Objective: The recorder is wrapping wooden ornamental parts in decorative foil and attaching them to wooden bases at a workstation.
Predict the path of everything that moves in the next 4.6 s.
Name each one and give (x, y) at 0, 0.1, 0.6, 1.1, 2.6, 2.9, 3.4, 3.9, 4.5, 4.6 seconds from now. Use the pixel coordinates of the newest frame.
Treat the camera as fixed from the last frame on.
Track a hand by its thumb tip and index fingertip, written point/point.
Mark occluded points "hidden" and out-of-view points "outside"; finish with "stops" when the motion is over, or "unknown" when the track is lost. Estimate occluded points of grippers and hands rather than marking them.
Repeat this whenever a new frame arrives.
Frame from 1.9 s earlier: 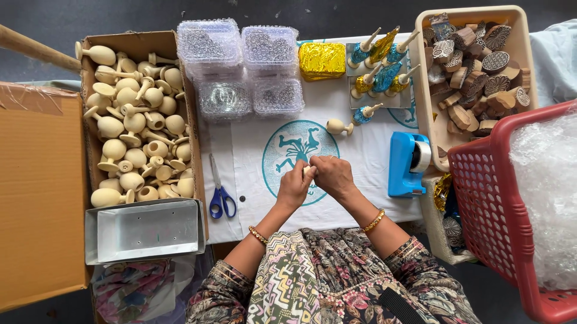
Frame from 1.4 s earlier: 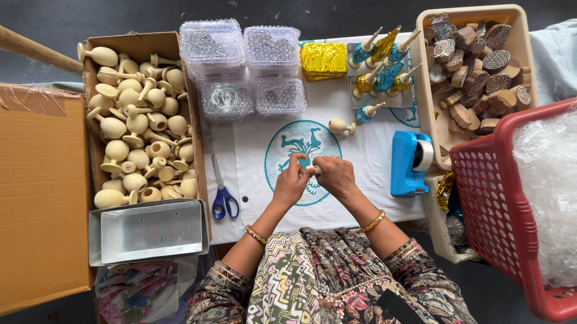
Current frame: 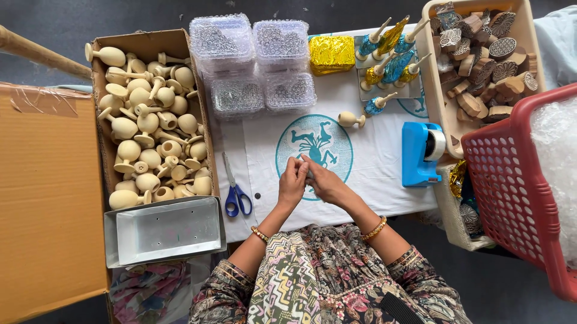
small wooden stopper stick: (301, 162) (308, 170) (307, 169) (307, 168) (313, 166) (314, 166) (292, 156) (309, 155) (336, 153) (334, 150)
small grey cloth: hidden hidden (314, 175) (316, 175) (330, 168) (329, 167) (338, 164) (378, 159) stops
left hand: (304, 164)/(301, 169) (312, 169)/(304, 164) (310, 167)/(301, 170) (308, 166)/(303, 170) (317, 163)/(312, 162) (316, 162)/(314, 161) (283, 151)/(284, 162) (308, 163)/(312, 168) (286, 163)/(283, 173) (287, 169)/(286, 169)
right hand: (307, 181)/(303, 155) (309, 176)/(306, 156) (311, 177)/(312, 167) (311, 175)/(312, 165) (322, 176)/(324, 170) (321, 176)/(320, 167) (337, 166)/(334, 163) (330, 166)/(332, 151) (335, 153)/(336, 149) (335, 151)/(333, 145)

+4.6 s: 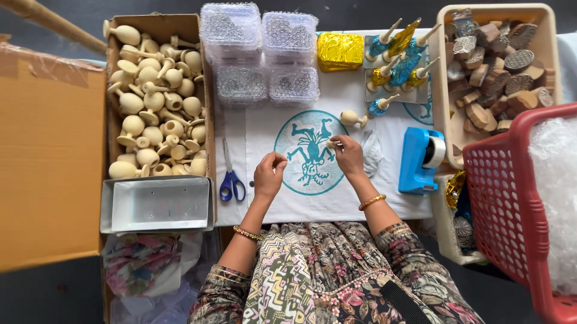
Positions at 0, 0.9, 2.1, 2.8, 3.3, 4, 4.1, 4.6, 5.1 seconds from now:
small wooden stopper stick: (333, 144) (322, 141) (309, 128) (301, 133) stops
round wooden pot with pedestal: (352, 119) (344, 113) (333, 123) (329, 128) stops
left hand: (284, 160)/(282, 161) (302, 178)/(301, 173) (308, 128)/(310, 125) (285, 171)/(278, 155) (300, 178)/(298, 165) (356, 173)/(358, 164) (354, 175)/(356, 167) (354, 174)/(357, 168) (362, 182)/(366, 174)
right hand: (334, 145)/(332, 139) (346, 131)/(343, 113) (328, 134)/(330, 114) (350, 161)/(350, 140) (375, 170)/(375, 155) (426, 199)/(455, 186) (422, 197)/(455, 185) (441, 199)/(455, 189) (455, 200)/(463, 198)

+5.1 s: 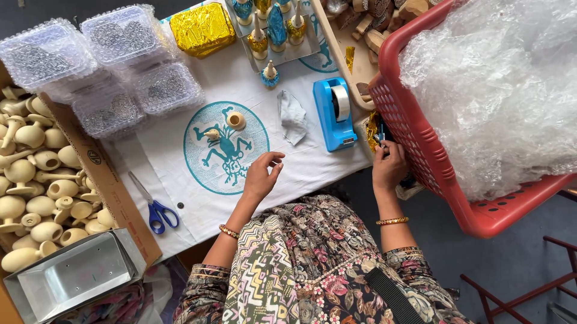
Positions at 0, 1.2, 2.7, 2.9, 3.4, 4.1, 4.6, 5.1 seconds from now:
blue and silver foil sheet: (380, 136) (383, 137) (276, 152) (267, 165) (257, 175) (245, 166) stops
left hand: (281, 165)/(282, 156) (281, 171)/(282, 162) (246, 165)/(251, 173) (247, 175)/(251, 178) (246, 187)/(242, 173) (221, 173)/(219, 167) (226, 187)/(219, 189) (227, 186)/(222, 188)
right hand: (378, 147)/(383, 143) (365, 150)/(378, 138) (337, 158)/(339, 138) (283, 183)/(266, 163) (255, 196)/(235, 175) (263, 169)/(254, 156) (266, 136)/(265, 120) (237, 134)/(238, 114)

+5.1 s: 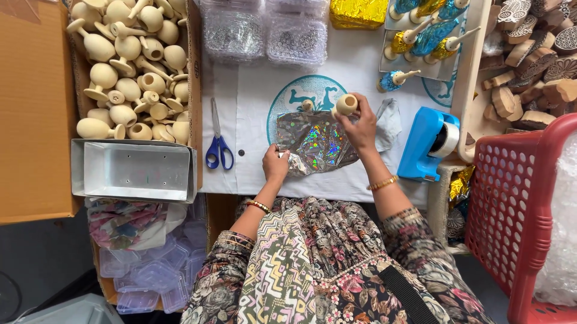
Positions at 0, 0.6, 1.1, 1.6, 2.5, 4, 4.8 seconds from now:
round wooden pot with pedestal: (346, 105) (324, 145) (319, 132) (323, 139) (330, 141) stops
blue and silver foil sheet: (317, 142) (333, 140) (321, 137) (325, 133) stops
left hand: (288, 152)/(282, 151) (306, 143)/(296, 138) (295, 159)/(287, 153) (319, 153)/(326, 139) (306, 167)/(317, 156) (321, 146)/(325, 142) (320, 144)/(326, 139)
right hand: (336, 114)/(349, 96) (319, 154)/(333, 139) (318, 144)/(322, 122) (327, 150)/(327, 132) (338, 160)/(339, 147) (340, 159)/(337, 150) (342, 145)/(343, 139)

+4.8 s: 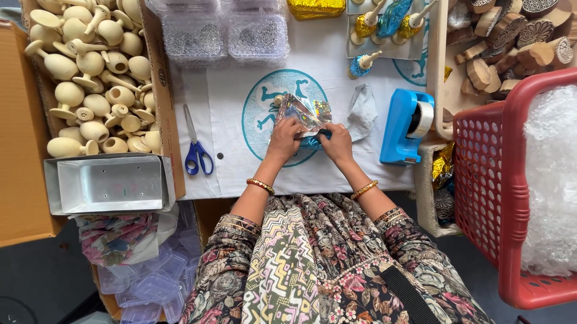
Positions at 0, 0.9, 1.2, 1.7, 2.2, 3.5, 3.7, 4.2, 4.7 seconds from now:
blue and silver foil sheet: (306, 122) (302, 123) (297, 124) (295, 123) (293, 131) (298, 129) stops
left hand: (298, 137)/(304, 131) (310, 148)/(313, 139) (307, 147)/(310, 137) (305, 143)/(309, 130) (305, 143)/(307, 128) (295, 132)/(294, 135) (300, 137)/(300, 125) (299, 135)/(307, 124) (297, 134)/(299, 122)
right hand: (321, 135)/(322, 129) (312, 147)/(309, 134) (316, 143)/(311, 132) (308, 115)/(304, 104) (311, 127)/(310, 126) (306, 137)/(304, 127) (306, 135)/(305, 127) (311, 134)/(310, 128) (302, 139)/(303, 127)

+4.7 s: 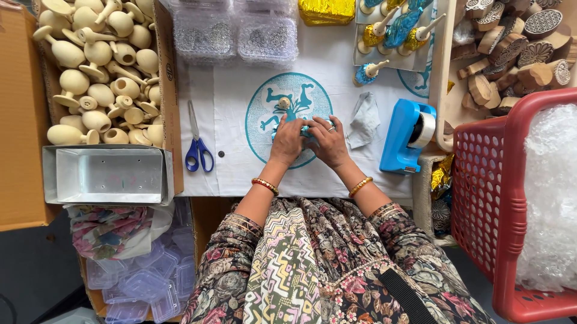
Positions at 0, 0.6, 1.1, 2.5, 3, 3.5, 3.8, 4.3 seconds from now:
round wooden pot with pedestal: (306, 131) (303, 138) (315, 135) (317, 142) (310, 137) (307, 135) (307, 133) (312, 133)
blue and silver foil sheet: (306, 131) (304, 138) (318, 136) (319, 144) (312, 140) (309, 138) (309, 138) (313, 138)
left hand: (302, 136)/(305, 125) (293, 138)/(289, 132) (305, 146)/(306, 136) (317, 149)/(308, 140) (319, 150)/(298, 120) (313, 149)/(312, 126) (312, 138)/(309, 126) (320, 144)/(311, 121)
right hand: (308, 142)/(309, 130) (303, 148)/(312, 132) (314, 144)/(322, 129) (318, 148)/(321, 134) (318, 144)/(321, 131) (318, 143)/(319, 132) (312, 149)/(317, 126) (317, 147)/(320, 119)

